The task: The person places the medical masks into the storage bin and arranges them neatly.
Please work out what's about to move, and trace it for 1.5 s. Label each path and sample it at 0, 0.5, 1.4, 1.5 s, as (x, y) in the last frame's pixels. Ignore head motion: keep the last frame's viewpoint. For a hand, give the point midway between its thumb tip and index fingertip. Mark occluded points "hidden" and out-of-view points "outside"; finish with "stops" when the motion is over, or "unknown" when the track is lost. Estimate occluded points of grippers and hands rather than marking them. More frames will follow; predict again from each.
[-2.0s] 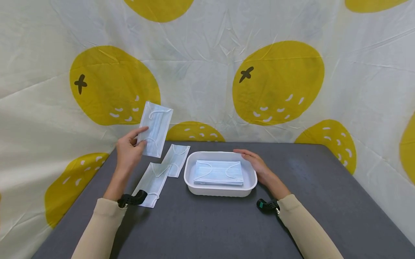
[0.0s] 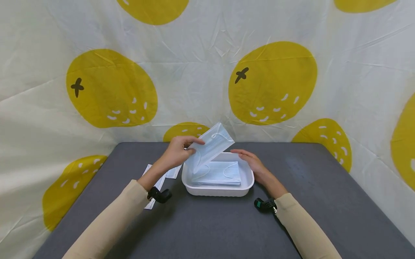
light blue medical mask: (209, 147) (215, 154) (219, 165) (219, 167)
left hand: (202, 147) (211, 150) (218, 158) (218, 159)

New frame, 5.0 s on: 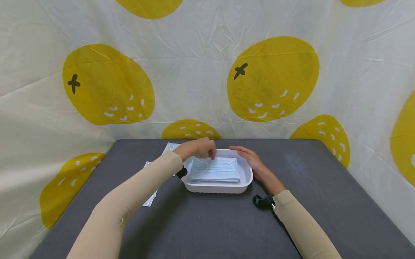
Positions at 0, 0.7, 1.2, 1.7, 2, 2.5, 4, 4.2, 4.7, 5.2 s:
light blue medical mask: (150, 199) (150, 199) (150, 199) (150, 199) (150, 199) (150, 199) (146, 182) (144, 180) (143, 178) (141, 174)
left hand: (214, 158) (212, 151) (197, 145) (171, 148) (158, 151) (150, 158) (145, 169) (146, 168) stops

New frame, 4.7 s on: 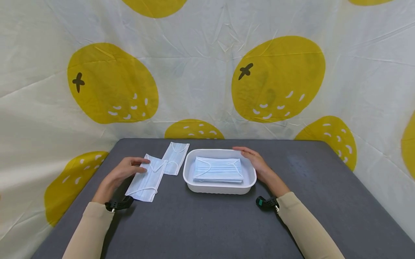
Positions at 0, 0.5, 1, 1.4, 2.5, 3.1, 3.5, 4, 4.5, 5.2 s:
light blue medical mask: (147, 178) (145, 174) (146, 176) (146, 175) (147, 169) (148, 168) (151, 163) (156, 159) (167, 159) (180, 154)
left hand: (151, 167) (152, 167) (155, 170) (153, 172) (154, 165) (153, 162) (156, 159) (160, 156) (168, 154) (185, 149)

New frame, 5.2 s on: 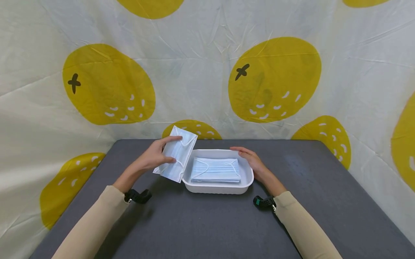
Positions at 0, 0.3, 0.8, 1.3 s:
light blue medical mask: (176, 154) (183, 148) (194, 145) (202, 148)
left hand: (182, 150) (188, 144) (200, 142) (207, 145)

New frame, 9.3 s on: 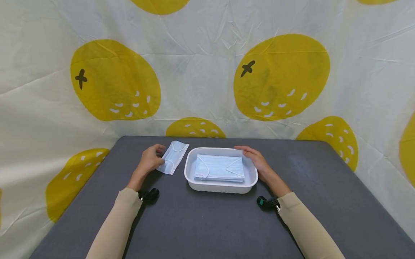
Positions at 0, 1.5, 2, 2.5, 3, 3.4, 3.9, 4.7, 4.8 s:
light blue medical mask: (173, 157) (172, 159) (168, 160) (168, 160) (167, 159) (166, 160) (166, 156) (166, 146) (166, 144)
left hand: (166, 155) (171, 157) (170, 156) (171, 158) (172, 159) (170, 159) (171, 154) (169, 143) (169, 142)

